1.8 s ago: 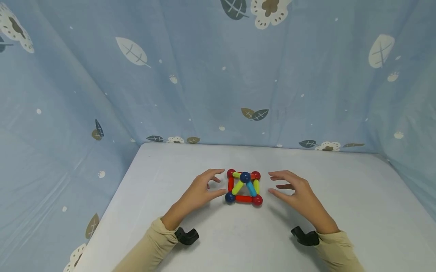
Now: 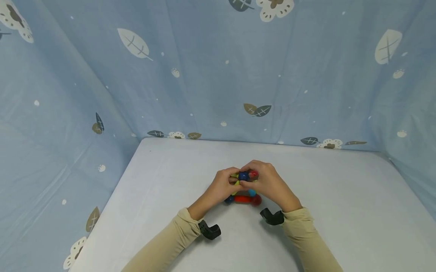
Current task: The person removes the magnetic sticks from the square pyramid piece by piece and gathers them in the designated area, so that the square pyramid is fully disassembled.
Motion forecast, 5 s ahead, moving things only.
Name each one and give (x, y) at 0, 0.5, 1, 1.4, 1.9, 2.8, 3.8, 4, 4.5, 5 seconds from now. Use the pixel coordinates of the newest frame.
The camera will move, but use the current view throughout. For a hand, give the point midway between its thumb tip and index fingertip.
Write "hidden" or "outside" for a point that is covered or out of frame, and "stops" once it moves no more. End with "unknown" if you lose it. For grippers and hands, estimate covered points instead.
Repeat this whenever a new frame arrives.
dark blue magnetic ball: (244, 176) (243, 176) (244, 173) (255, 165) (276, 162) stops
right hand: (239, 179) (238, 179) (240, 175) (252, 167) (276, 162) (277, 165) (280, 162) (289, 157) (254, 181) (248, 186)

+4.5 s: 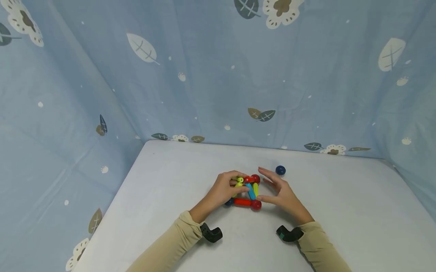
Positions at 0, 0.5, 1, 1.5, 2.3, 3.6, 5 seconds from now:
yellow-green magnetic stick: (237, 188) (237, 188) (238, 190) (237, 190) (236, 187) (190, 176) (188, 178)
left hand: (249, 185) (249, 186) (240, 182) (235, 194) (234, 192) (185, 179) (187, 177)
right hand: (257, 185) (251, 190) stops

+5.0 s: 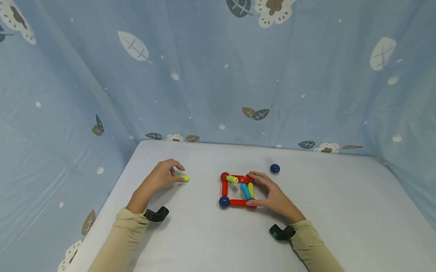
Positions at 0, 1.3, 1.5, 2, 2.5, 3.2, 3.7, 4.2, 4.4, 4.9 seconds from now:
yellow-green magnetic stick: (232, 179) (233, 179) (232, 179) (232, 180) (231, 180) (231, 179) (212, 174) (205, 177) stops
left hand: (181, 177) (232, 182) (232, 182) (231, 183) (231, 183) (231, 183) (209, 177) (202, 180) stops

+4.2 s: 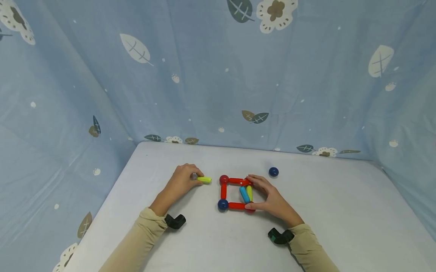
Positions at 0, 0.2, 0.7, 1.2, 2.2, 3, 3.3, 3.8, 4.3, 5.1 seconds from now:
left hand: (201, 182) (201, 182) (200, 182) (199, 182) (210, 183) (241, 197) (243, 198) stops

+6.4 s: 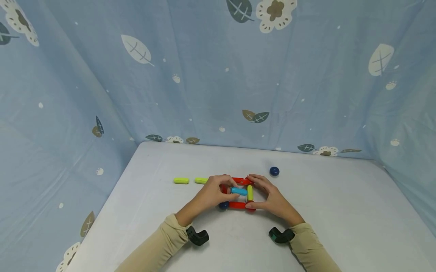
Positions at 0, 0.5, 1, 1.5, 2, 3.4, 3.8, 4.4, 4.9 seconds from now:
light blue magnetic stick: (239, 191) (239, 192) (232, 192) (208, 188) (183, 189) (178, 191) stops
left hand: (237, 195) (237, 196) (230, 194) (205, 191) (180, 191) (173, 193) (173, 192) (182, 187) (208, 185)

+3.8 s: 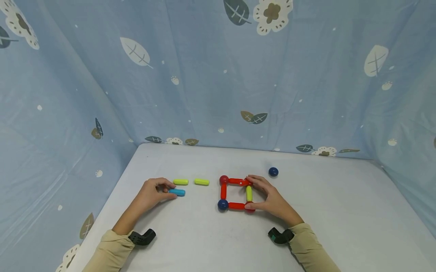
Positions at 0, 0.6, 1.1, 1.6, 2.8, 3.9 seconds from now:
left hand: (173, 193) (181, 188) (207, 186) (234, 185) (241, 185) (241, 184)

